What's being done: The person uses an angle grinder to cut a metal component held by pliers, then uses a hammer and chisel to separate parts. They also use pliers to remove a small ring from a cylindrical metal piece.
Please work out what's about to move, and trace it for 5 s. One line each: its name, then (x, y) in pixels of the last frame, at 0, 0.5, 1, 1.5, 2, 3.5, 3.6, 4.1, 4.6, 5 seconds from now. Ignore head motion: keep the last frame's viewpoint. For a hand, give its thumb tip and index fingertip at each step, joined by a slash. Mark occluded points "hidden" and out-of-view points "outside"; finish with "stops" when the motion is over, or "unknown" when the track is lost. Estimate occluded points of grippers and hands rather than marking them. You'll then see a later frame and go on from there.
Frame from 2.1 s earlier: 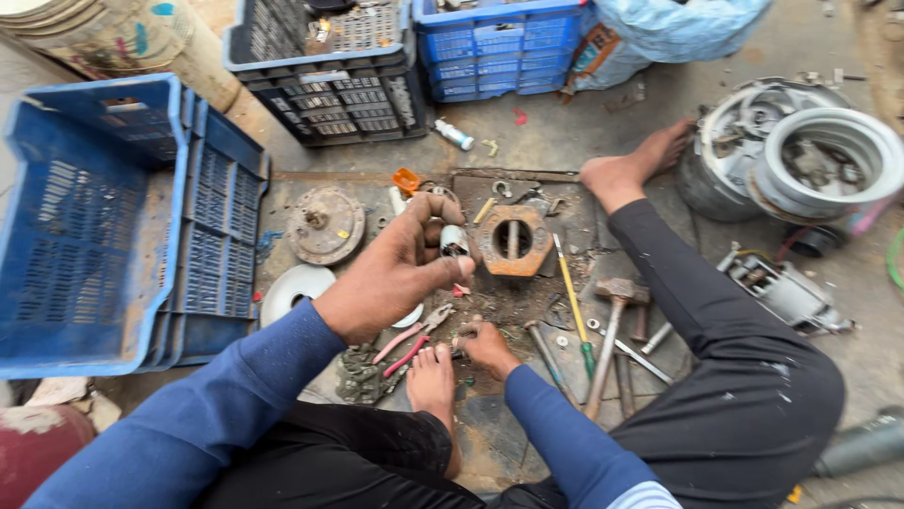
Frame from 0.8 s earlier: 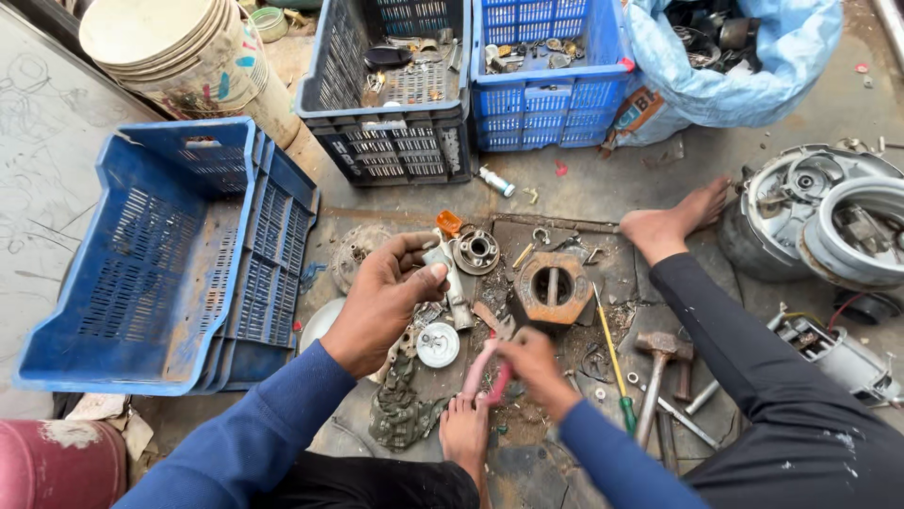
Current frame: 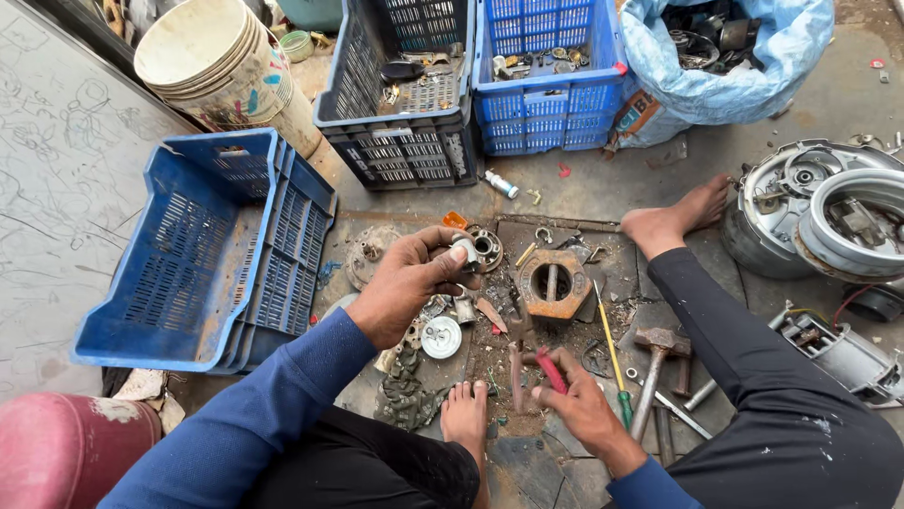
pink-handled pliers: (528, 359) (518, 361) (526, 361) (534, 369) (533, 377) (533, 405) (532, 405) (532, 404) (529, 408) (524, 408)
small silver metal cylinder: (463, 250) (486, 269) (491, 279) (494, 287) (498, 297) (484, 341) (484, 343) (485, 341) hidden hidden
left hand: (460, 250)/(473, 247) (483, 272)/(492, 255) (493, 289)/(499, 263) (497, 295)/(504, 269) (510, 330)/(517, 298) (481, 354)/(493, 328) (477, 352)/(493, 326) (481, 356)/(486, 326) (481, 331)/(478, 322) (480, 327)/(478, 315)
right hand: (536, 396)/(531, 369) (529, 414)/(509, 372) (534, 405)/(521, 377) (537, 397)/(518, 376) (526, 410)/(522, 422) (533, 442)/(539, 439) (534, 441)/(537, 441) (530, 439)/(540, 445) (524, 442)/(537, 454) (519, 442)/(518, 450)

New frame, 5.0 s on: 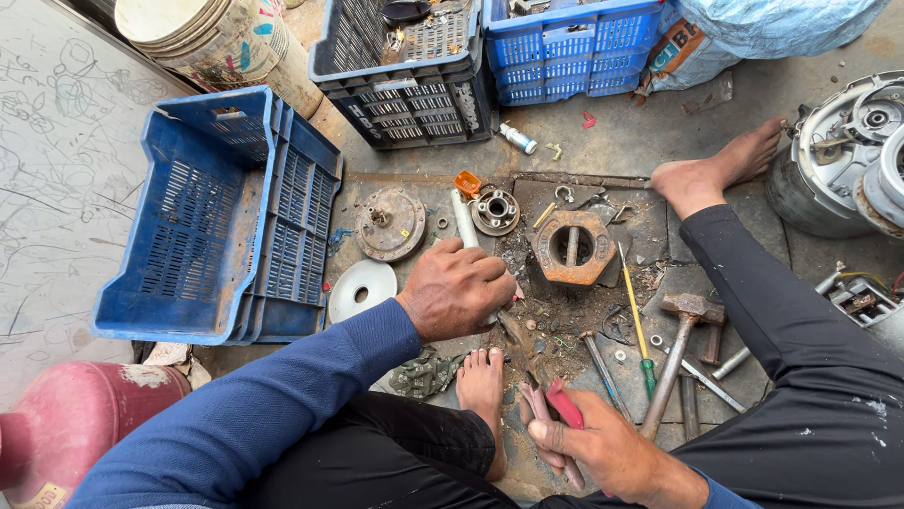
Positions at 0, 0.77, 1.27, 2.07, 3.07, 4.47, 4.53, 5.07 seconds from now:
pink-handled pliers: (541, 386) (536, 381) (558, 353) (558, 366) (550, 393) (556, 392) (553, 390) (564, 374)
small silver metal cylinder: hidden hidden (488, 290) (501, 298) hidden (497, 277) (495, 277) (519, 256)
left hand: (499, 300)/(497, 287) (501, 294)/(514, 279) (507, 301)/(488, 292) (499, 310)/(508, 283) (510, 311)/(500, 300) (544, 298)/(496, 279) (545, 296)/(496, 278) (512, 274)/(533, 249)
right hand: (534, 422)/(532, 428) (528, 415)/(547, 436) (551, 392)/(540, 399) (561, 408)/(549, 410) (544, 420)/(549, 430) (566, 425)/(529, 430) (563, 422)/(527, 427) (571, 415)/(532, 409)

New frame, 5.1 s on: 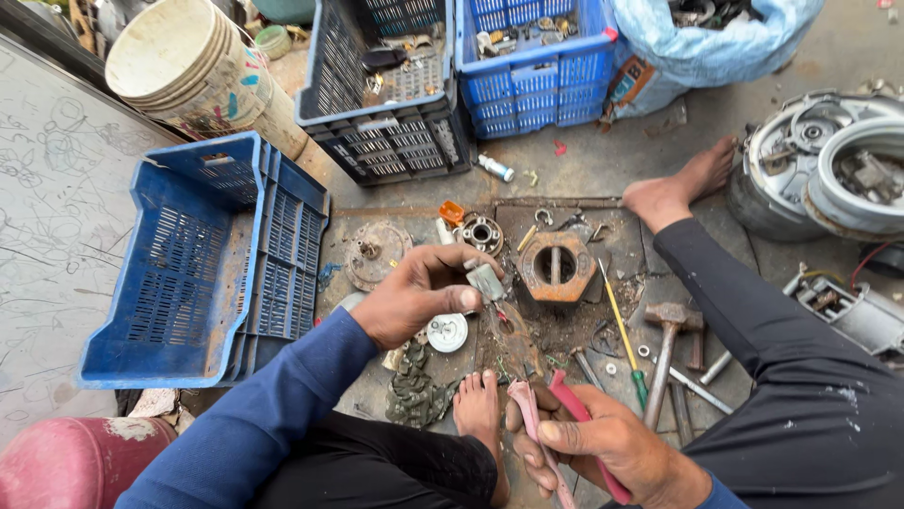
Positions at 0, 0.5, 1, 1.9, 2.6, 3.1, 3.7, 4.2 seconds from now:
pink-handled pliers: (538, 389) (541, 388) (562, 384) (638, 334) (617, 339) (590, 318) (600, 292) (595, 304)
small silver metal cylinder: (484, 283) (492, 288) (490, 297) (524, 273) (548, 286) (555, 289) stops
left hand: (479, 300)/(498, 274) (491, 314)/(509, 278) (495, 328)/(507, 280) (528, 285)/(526, 264) (554, 296)/(546, 280) (558, 300)/(552, 286) stops
right hand: (547, 427)/(514, 427) (537, 422)/(516, 413) (563, 420)/(548, 406) (625, 351)/(622, 352) (603, 350)/(606, 358) (597, 348)/(606, 313) (596, 303)/(611, 287) (598, 314)/(608, 290)

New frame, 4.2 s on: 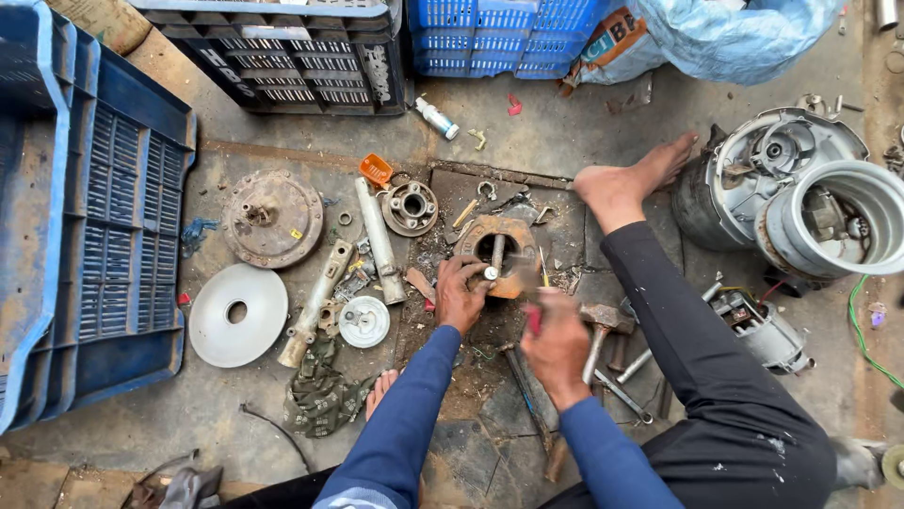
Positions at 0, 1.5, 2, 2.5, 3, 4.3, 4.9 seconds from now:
pink-handled pliers: (534, 304) (573, 377) (573, 389) (566, 394) (543, 398) (571, 432) (597, 411)
small silver metal cylinder: (490, 273) (553, 298) hidden hidden hidden hidden (595, 330)
left hand: (488, 289)/(483, 272) (550, 311)/(583, 273) (535, 334)/(574, 301) (526, 338)/(562, 306) (528, 313)/(519, 295) (566, 316)/(543, 326) (597, 337)/(579, 314)
right hand: (535, 314)/(550, 291) (572, 412)/(550, 376) (578, 436)/(547, 412) (566, 427)/(537, 408) (532, 443)/(518, 422) (578, 503)/(550, 462) (600, 481)/(567, 441)

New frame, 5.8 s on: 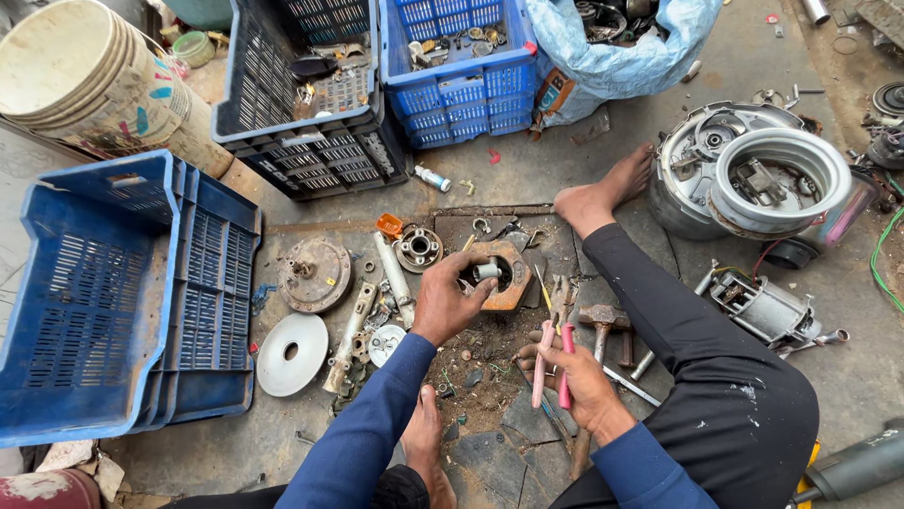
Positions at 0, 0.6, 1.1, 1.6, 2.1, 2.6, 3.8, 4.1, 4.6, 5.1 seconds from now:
small silver metal cylinder: (486, 271) (463, 289) (470, 291) (468, 293) (470, 293) (486, 288) (469, 300) (470, 299) stops
left hand: (492, 283)/(483, 261) (466, 295)/(459, 286) (475, 296)/(466, 286) (475, 303)/(464, 288) (473, 302)/(464, 289) (485, 297)/(483, 284) (472, 307)/(467, 296) (471, 306)/(466, 293) (477, 300)/(473, 287) (477, 302)/(470, 286)
right hand: (543, 345)/(531, 335) (557, 338)/(546, 333) (551, 338)/(543, 331) (547, 336)/(538, 332) (547, 336)/(539, 335) (549, 338)/(541, 335) (543, 346)/(538, 346) (543, 346)/(539, 348) (541, 348)/(537, 349) (548, 357)/(552, 362)

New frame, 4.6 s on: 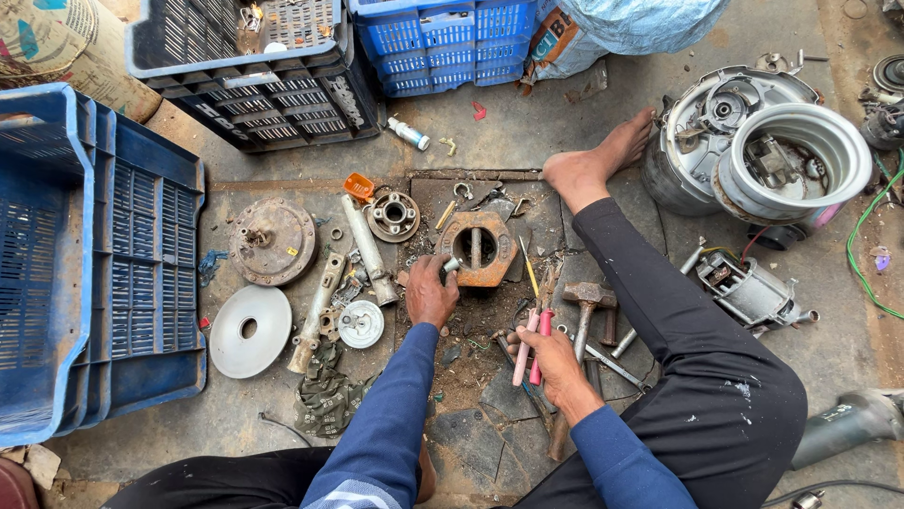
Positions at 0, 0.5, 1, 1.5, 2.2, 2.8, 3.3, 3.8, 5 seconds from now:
pink-handled pliers: (538, 322) (543, 324) (561, 333) (560, 331) (553, 331) (550, 328) (548, 338) stops
small silver metal cylinder: (451, 264) (448, 267) (450, 269) (455, 267) (474, 262) stops
long dark steel bolt: (523, 378) (523, 378) (523, 378) (523, 378) (523, 378) (523, 378) (521, 374) (523, 374) (509, 268)
left hand: (453, 275)/(448, 261) (453, 278)/(446, 260) (455, 280)/(447, 259) (457, 275)/(453, 261) (470, 271)/(474, 257) (474, 272)/(477, 258) (475, 272)/(475, 258) (468, 268)/(467, 258) (466, 272)/(470, 258)
right hand: (522, 330)/(516, 329) (527, 337)/(529, 341) (546, 344)/(580, 338) (550, 350)/(586, 335) (545, 354)/(577, 330) (538, 354)/(566, 327) (543, 389)/(549, 386) (538, 397)/(539, 394) (498, 277)/(513, 267)

